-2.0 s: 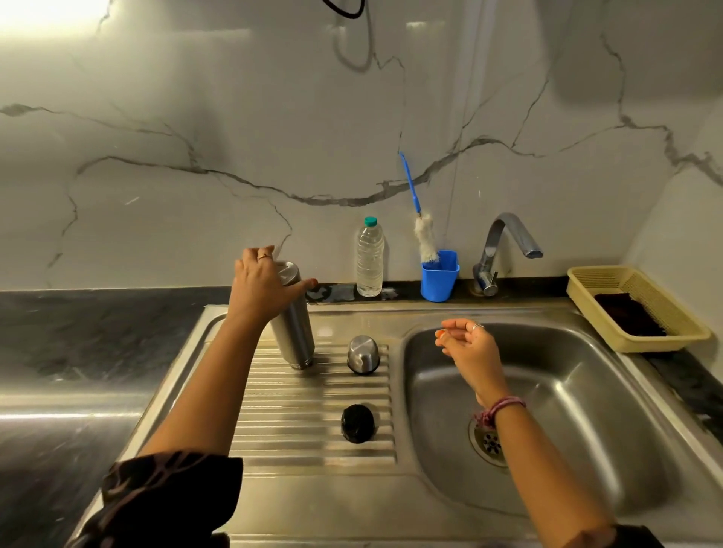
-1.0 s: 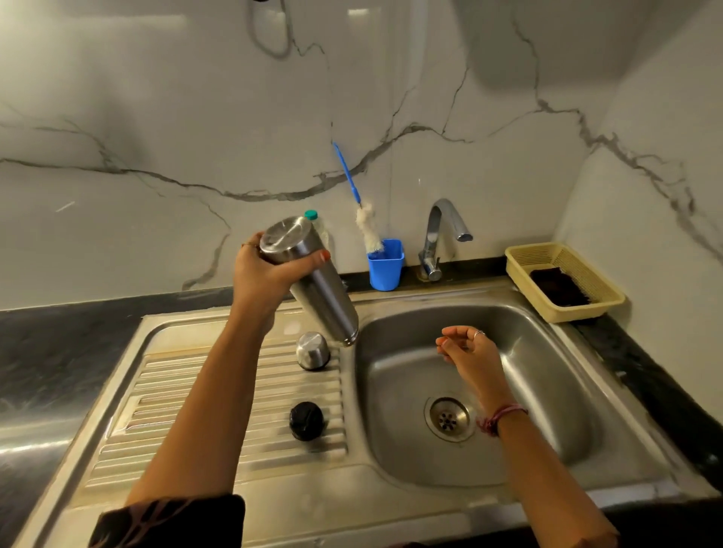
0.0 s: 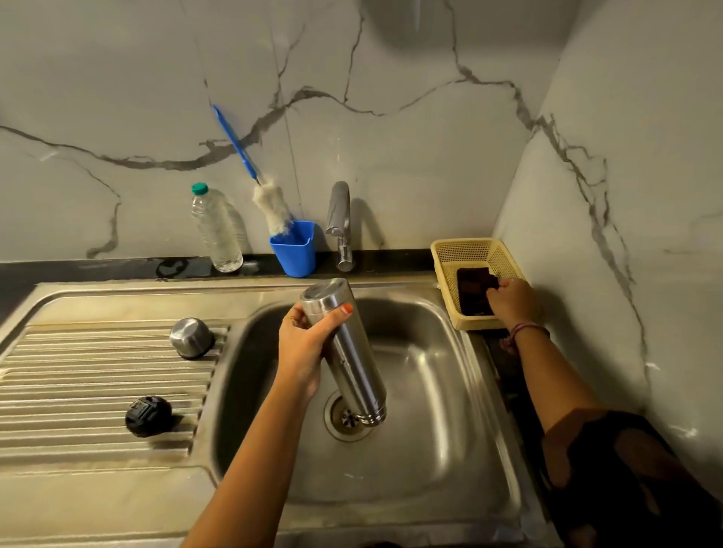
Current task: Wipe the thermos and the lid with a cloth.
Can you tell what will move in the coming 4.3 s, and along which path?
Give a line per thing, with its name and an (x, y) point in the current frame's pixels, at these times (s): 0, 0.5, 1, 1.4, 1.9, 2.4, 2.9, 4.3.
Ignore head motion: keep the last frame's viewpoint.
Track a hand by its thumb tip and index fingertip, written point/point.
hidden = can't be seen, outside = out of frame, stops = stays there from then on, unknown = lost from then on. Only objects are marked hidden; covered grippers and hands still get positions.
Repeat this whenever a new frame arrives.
stainless steel thermos: (349, 353) (357, 356) (348, 366) (327, 365) (292, 378) (291, 386) (292, 390) (306, 359)
dark maroon cloth: (477, 290) (473, 292) (475, 290) (489, 250) (419, 321) (395, 339) (296, 317) (327, 321)
left hand: (353, 314)/(329, 300) (366, 324)/(334, 307) (353, 334)/(326, 314) (331, 339)/(311, 312) (297, 354)/(283, 323) (302, 363)/(282, 320) (318, 361)/(305, 319) (290, 306)/(305, 296)
right hand: (492, 290)/(495, 290) (465, 286)/(485, 287) (464, 286)/(482, 281) (480, 242)/(482, 243) (421, 317)/(420, 307) (393, 335)/(394, 320) (297, 323)/(291, 291) (324, 309)/(325, 297)

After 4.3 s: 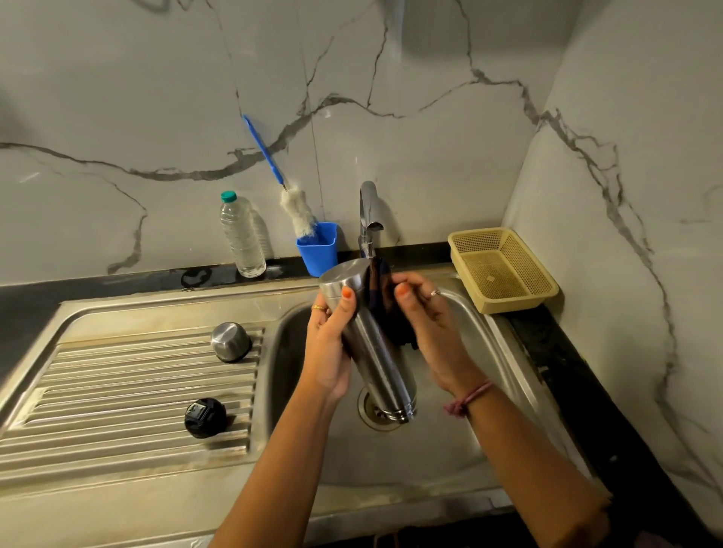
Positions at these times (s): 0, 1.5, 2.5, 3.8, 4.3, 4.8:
stainless steel thermos: (372, 342) (369, 344) (379, 340) (375, 331) (354, 318) (366, 328)
dark maroon cloth: (390, 305) (385, 331) (370, 267) (375, 244) (388, 335) (383, 320)
left hand: (357, 294)/(360, 286) (326, 286)/(350, 287) (348, 277)/(369, 276) (361, 275)/(366, 278) (325, 278)/(339, 279) (358, 279)/(339, 272)
right hand: (391, 293)/(381, 285) (381, 346)/(389, 292) (352, 278)/(371, 251) (361, 254)/(366, 243) (383, 357)/(384, 307) (379, 307)/(381, 287)

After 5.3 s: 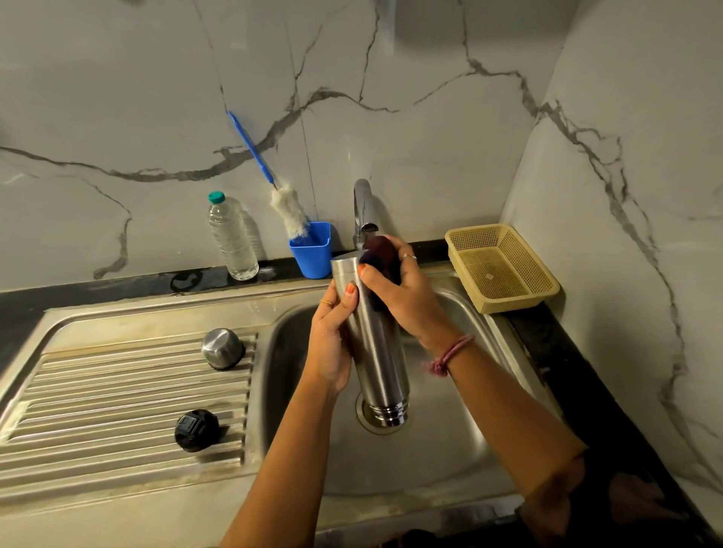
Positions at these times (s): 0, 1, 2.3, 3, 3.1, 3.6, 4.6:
stainless steel thermos: (374, 339) (371, 332) (347, 317) (380, 340) (379, 339) (345, 315) (375, 333)
dark maroon cloth: (381, 260) (379, 269) (395, 358) (380, 270) (377, 265) (397, 358) (375, 265)
left hand: (358, 291)/(365, 278) (342, 277)/(352, 272) (303, 278)/(314, 275) (362, 290)/(370, 285) (360, 291)/(371, 286) (310, 285)/(331, 281) (349, 290)/(364, 287)
right hand: (359, 279)/(374, 247) (356, 279)/(377, 247) (373, 380)/(389, 322) (359, 270)/(368, 251) (356, 266)/(369, 241) (374, 378)/(386, 321) (355, 278)/(378, 240)

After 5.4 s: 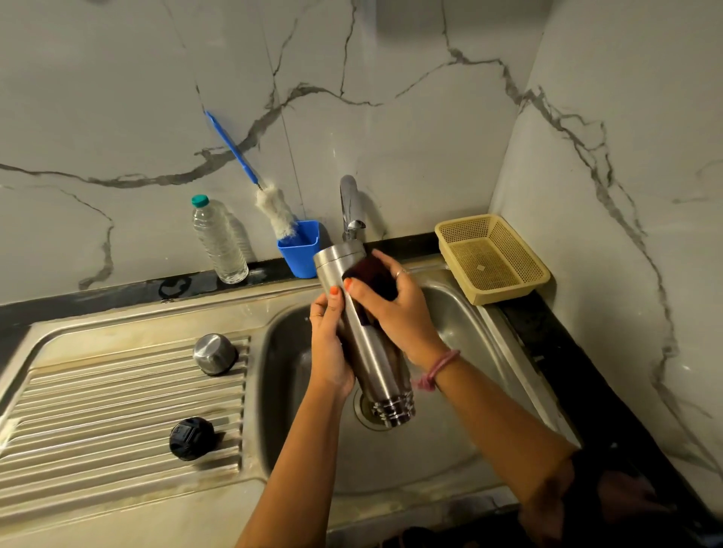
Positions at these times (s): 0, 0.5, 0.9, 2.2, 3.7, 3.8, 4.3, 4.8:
stainless steel thermos: (368, 333) (338, 304) (337, 313) (376, 332) (338, 304) (341, 297) (359, 288) (364, 290)
dark maroon cloth: (371, 280) (377, 337) (375, 326) (371, 257) (397, 358) (408, 360) (417, 385) (422, 393)
left hand: (346, 290)/(348, 293) (302, 283)/(330, 276) (321, 285)/(330, 292) (354, 298)/(362, 293) (355, 280)/(326, 285) (347, 283)/(339, 278) (353, 281)/(358, 270) (364, 290)/(370, 276)
right hand: (346, 283)/(370, 251) (354, 359)/(375, 300) (352, 343)/(370, 290) (351, 262)/(360, 236) (370, 388)/(383, 330) (384, 384)/(379, 348) (395, 383)/(377, 360) (404, 386)/(379, 367)

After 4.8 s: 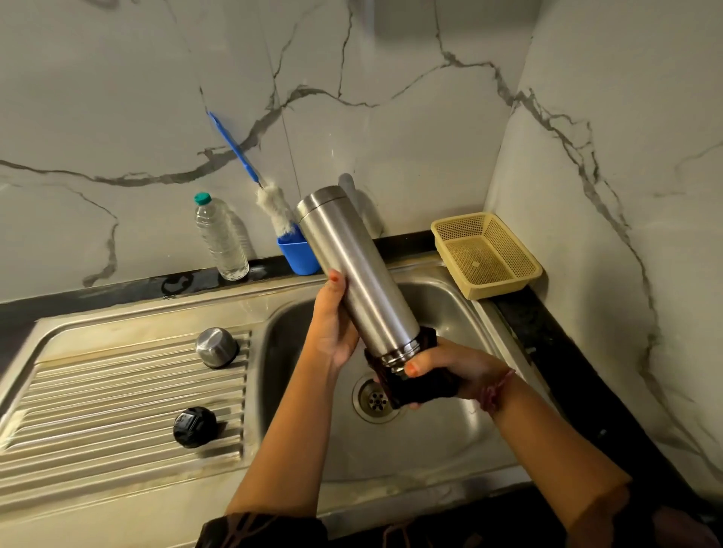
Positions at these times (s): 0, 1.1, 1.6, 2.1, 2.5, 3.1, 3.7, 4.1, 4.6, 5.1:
dark maroon cloth: (416, 377) (417, 364) (424, 380) (418, 377) (422, 375) (418, 381) (415, 349) (429, 372) (420, 373) (410, 340)
left hand: (360, 277)/(367, 268) (394, 277)/(370, 270) (381, 284)/(380, 272) (391, 280)/(382, 277) (388, 277)/(375, 275) (377, 274)/(372, 273) (372, 275)/(370, 274) (374, 279)/(375, 278) (372, 257)/(375, 268) (369, 268)/(365, 281)
right hand: (399, 370)/(375, 354) (387, 374)/(383, 347) (399, 378)/(381, 355) (390, 376)/(380, 358) (390, 379)/(384, 357) (393, 380)/(383, 356) (390, 376)/(400, 330) (399, 376)/(392, 357) (391, 372)/(387, 352) (390, 368)/(405, 318)

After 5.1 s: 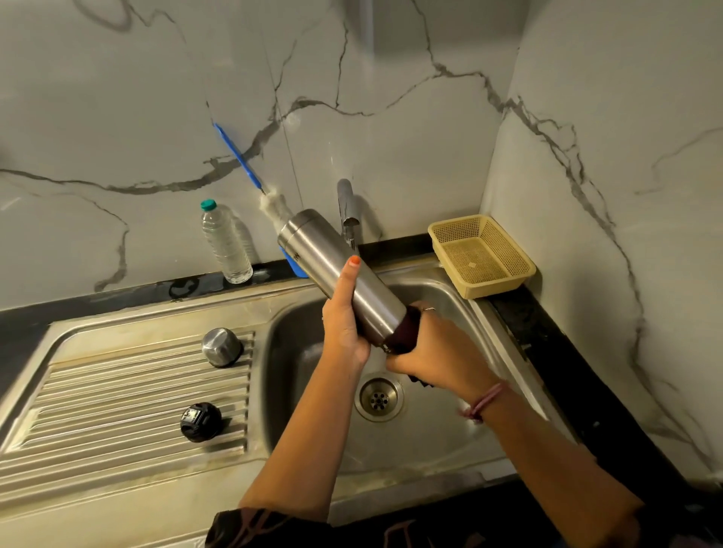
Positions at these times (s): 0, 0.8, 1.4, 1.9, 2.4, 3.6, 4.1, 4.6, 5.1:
stainless steel thermos: (346, 282) (354, 289) (368, 290) (375, 313) (363, 333) (95, 339) (98, 344) stops
dark maroon cloth: (406, 334) (416, 366) (426, 377) (451, 377) (448, 381) (291, 370) (286, 366) (281, 361) (288, 367)
left hand: (365, 265)/(362, 278) (371, 281)/(372, 278) (357, 277)/(378, 280) (353, 331)/(349, 269) (350, 344)/(362, 296) (148, 352)/(105, 336) (137, 357)/(107, 339) (140, 355)/(111, 339) (160, 401)/(123, 392)
right hand: (386, 361)/(401, 314) (386, 376)/(386, 348) (408, 376)/(390, 357) (432, 381)/(418, 370) (425, 386)/(416, 370) (289, 362)/(287, 360) (287, 359)/(286, 353) (280, 357)/(282, 347) (289, 366)/(291, 354)

